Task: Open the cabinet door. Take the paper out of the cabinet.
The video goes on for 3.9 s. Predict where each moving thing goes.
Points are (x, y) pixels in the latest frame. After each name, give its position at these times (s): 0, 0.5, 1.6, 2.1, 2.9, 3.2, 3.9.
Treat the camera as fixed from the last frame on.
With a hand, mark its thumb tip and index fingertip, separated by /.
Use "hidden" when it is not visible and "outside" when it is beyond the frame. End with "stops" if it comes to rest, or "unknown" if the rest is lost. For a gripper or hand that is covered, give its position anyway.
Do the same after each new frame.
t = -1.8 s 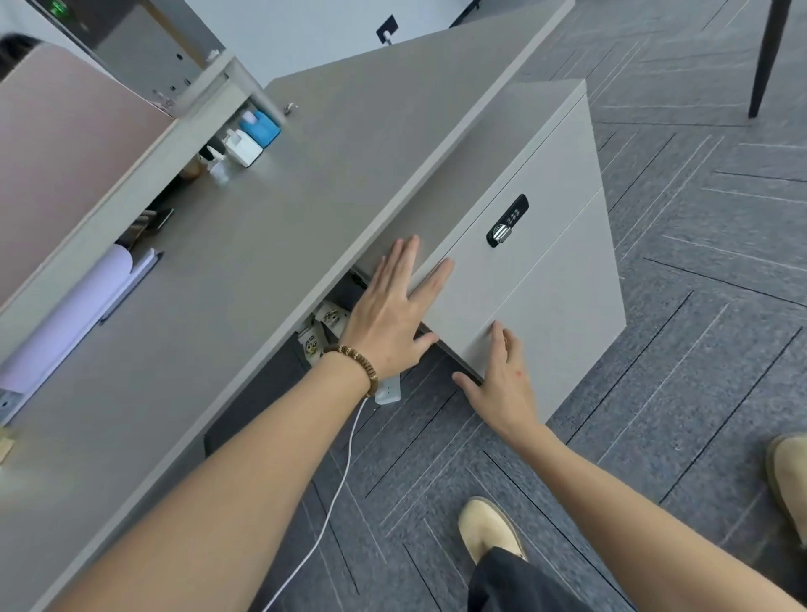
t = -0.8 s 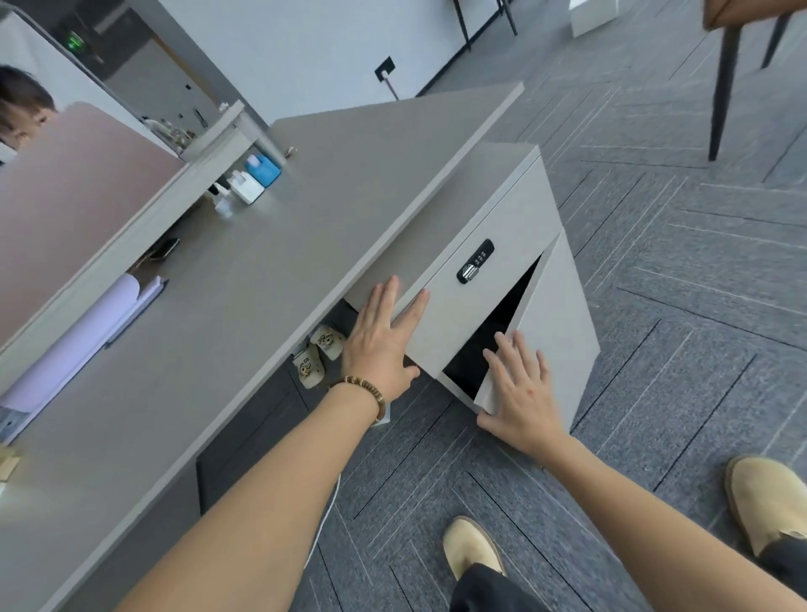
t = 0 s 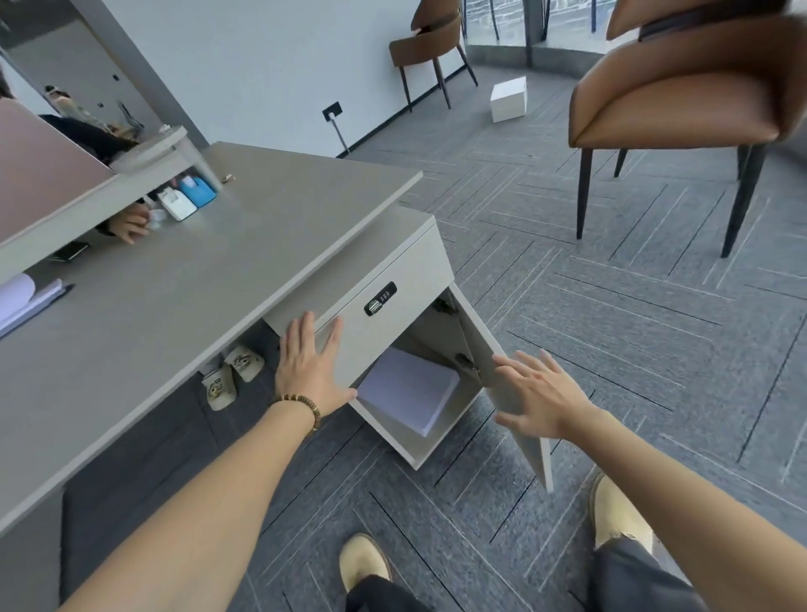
grey cabinet door: (501, 381) (526, 359) (543, 350) stops
stack of white paper: (409, 389) (409, 389) (409, 389) (409, 389) (409, 388) (409, 388) (429, 415)
left hand: (359, 389)/(333, 313) (357, 371)/(332, 322) (421, 399)/(392, 392) (429, 413)/(397, 408) (436, 413)/(408, 416) (435, 412)/(400, 420) (441, 443)/(411, 459)
right hand: (494, 416)/(495, 366) (500, 364)/(527, 315) (442, 377)/(443, 353) (440, 384)/(440, 361) (437, 393)/(440, 366) (437, 397)/(443, 365) (458, 420)/(470, 415)

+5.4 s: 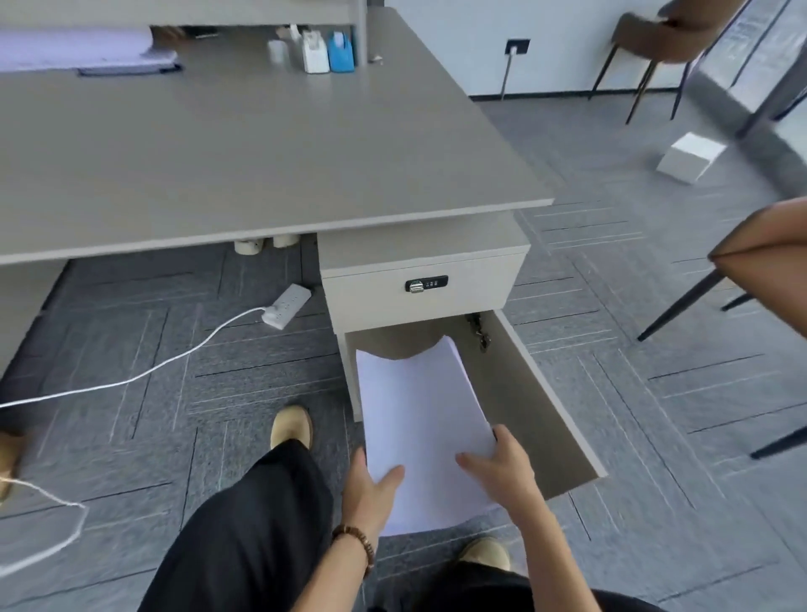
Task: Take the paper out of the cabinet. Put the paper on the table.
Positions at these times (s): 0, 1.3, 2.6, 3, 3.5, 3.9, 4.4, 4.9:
stack of white paper: (424, 435) outside (164, 11) outside (186, 19) (197, 22) (200, 23) (311, 49)
left hand: (402, 470)/(386, 454) outside (158, 84)/(152, 73) (160, 61)/(146, 42) (191, 116)/(183, 99) (201, 133)/(191, 113) (206, 126)/(196, 113) (301, 116)/(294, 92)
right hand: (459, 457)/(478, 447) (177, 116)/(206, 128) (262, 76)/(262, 63) outside (261, 82)/(275, 51) (268, 107)/(281, 78) (273, 105)/(282, 83) (369, 96)/(386, 75)

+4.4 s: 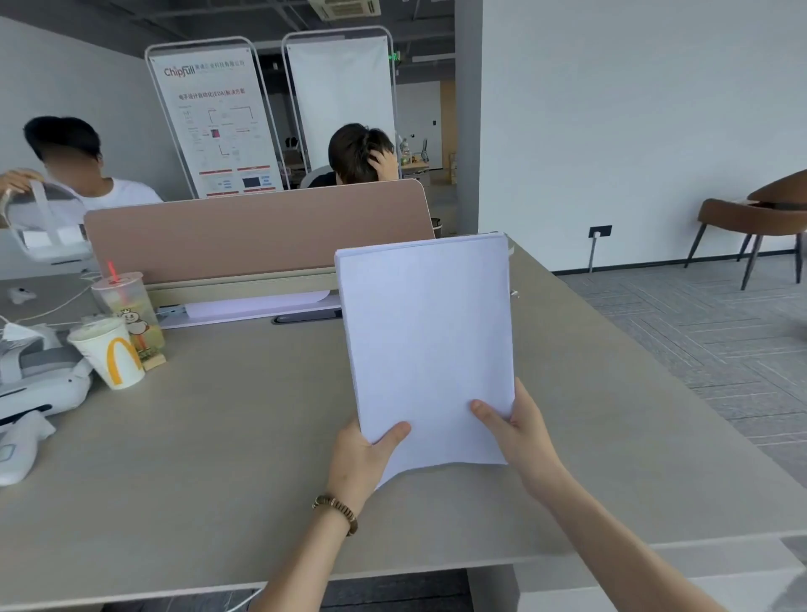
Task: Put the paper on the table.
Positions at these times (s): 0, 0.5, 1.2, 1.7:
stack of white paper: (429, 353) (519, 368) (554, 356) (544, 351)
left hand: (408, 423)/(398, 407) (500, 411)/(491, 385) (532, 383)/(519, 369) (525, 369)/(506, 363)
right hand: (474, 403)/(480, 377) (574, 392)/(581, 362) (598, 365)/(592, 341) (582, 355)/(579, 337)

